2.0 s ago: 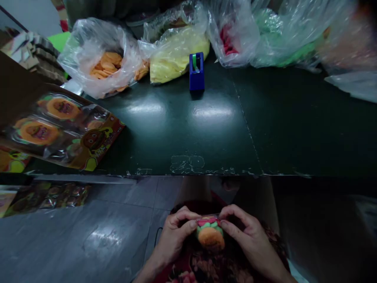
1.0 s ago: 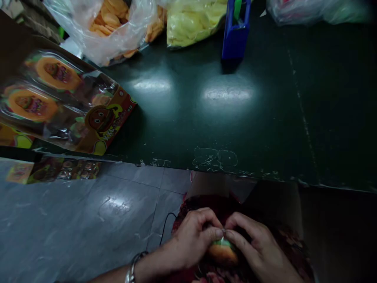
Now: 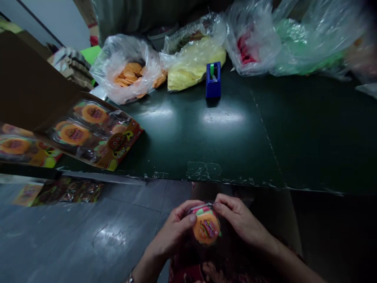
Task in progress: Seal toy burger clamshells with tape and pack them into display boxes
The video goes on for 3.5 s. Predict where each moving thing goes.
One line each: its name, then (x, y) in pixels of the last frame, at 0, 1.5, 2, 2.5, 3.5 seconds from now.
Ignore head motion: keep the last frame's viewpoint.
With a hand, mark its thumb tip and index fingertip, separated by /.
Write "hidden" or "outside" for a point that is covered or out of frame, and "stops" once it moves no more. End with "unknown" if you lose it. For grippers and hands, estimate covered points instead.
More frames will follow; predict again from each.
toy burger in clear clamshell: (206, 226) hidden hidden (191, 143) (230, 159)
right hand: (214, 206)/(224, 220) (214, 88)/(223, 70) (223, 67)/(224, 70) (225, 77)/(225, 78) (253, 155)/(260, 162)

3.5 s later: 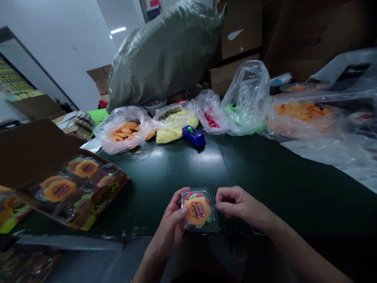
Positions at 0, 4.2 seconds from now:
left hand: (189, 207)/(188, 190) (355, 226)/outside
right hand: (213, 206)/(222, 211) outside

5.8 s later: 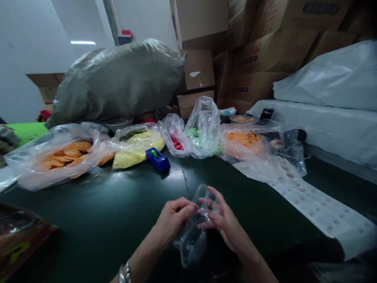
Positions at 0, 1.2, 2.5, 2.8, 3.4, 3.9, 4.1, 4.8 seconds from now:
empty clear plastic clamshell: (191, 236) (142, 213) (151, 209) stops
empty clear plastic clamshell: (201, 214) (220, 209) (219, 187) stops
barcode label sheet: (321, 212) (321, 212) (321, 212) (321, 212) (321, 212) (321, 212) (320, 205) (254, 201)
left hand: (194, 204)/(195, 211) (131, 236)/(139, 215) (133, 205)/(135, 207) (114, 167)/(115, 168) (145, 164)/(147, 168) (282, 217)/(286, 226) (332, 220)/(331, 211) (266, 219)/(266, 202)
right hand: (207, 211)/(208, 189) (229, 234)/(226, 213) unknown

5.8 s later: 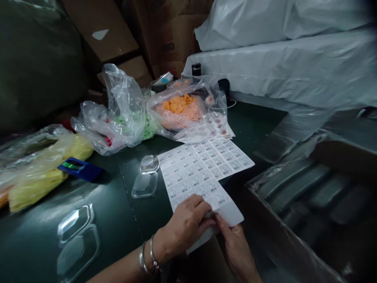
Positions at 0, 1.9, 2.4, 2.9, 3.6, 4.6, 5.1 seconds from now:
empty clear plastic clamshell: (147, 176) (147, 176) (147, 176) (147, 176) (136, 188) (130, 192) (136, 191)
barcode label sheet: (194, 193) (195, 194) (191, 191) (186, 188) stops
small white barcode label: hidden hidden (182, 234) (137, 243) (118, 201) (127, 200) (133, 199)
left hand: (211, 220)/(212, 216) (185, 180)/(190, 183) (172, 247)/(181, 238) (132, 235)/(139, 236) (106, 201)/(119, 196) (112, 211)/(129, 200) (124, 200)/(128, 195)
right hand: (216, 213)/(210, 204) (220, 221)/(211, 226) unknown

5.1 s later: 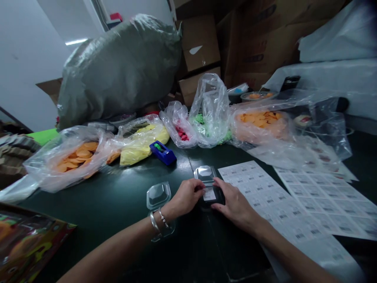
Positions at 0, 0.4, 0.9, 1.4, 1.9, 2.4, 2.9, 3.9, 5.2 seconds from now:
empty clear plastic clamshell: (160, 206) (160, 206) (160, 206) (160, 206) (160, 206) (160, 206) (160, 206) (157, 207) (169, 179)
empty clear plastic clamshell: (207, 186) (205, 178) (208, 186) stops
barcode label sheet: (274, 212) (274, 212) (260, 205) (256, 213) (272, 203) (266, 210) stops
small white barcode label: hidden hidden hidden outside outside outside (135, 237) hidden hidden
burger logo sticker sheet: (318, 160) (318, 160) (318, 160) (318, 160) (318, 160) (318, 160) hidden hidden (311, 153)
left hand: (203, 190)/(205, 187) (206, 193)/(212, 196) (344, 260)/(354, 267) (335, 232)/(341, 246) (338, 276)/(331, 279) outside (135, 228)/(152, 223) (155, 238)/(162, 219) (313, 143)/(317, 138)
right hand: (215, 205)/(211, 179) (211, 211)/(208, 182) (376, 265)/(344, 255) (360, 254)/(337, 253) (368, 280)/outside outside (172, 238)/(169, 211) (167, 241)/(156, 231) (321, 157)/(330, 159)

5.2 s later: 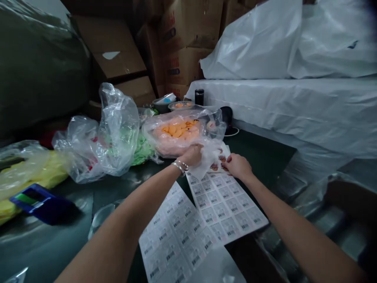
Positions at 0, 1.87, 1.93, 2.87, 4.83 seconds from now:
burger logo sticker sheet: (216, 161) (216, 161) (216, 162) outside outside

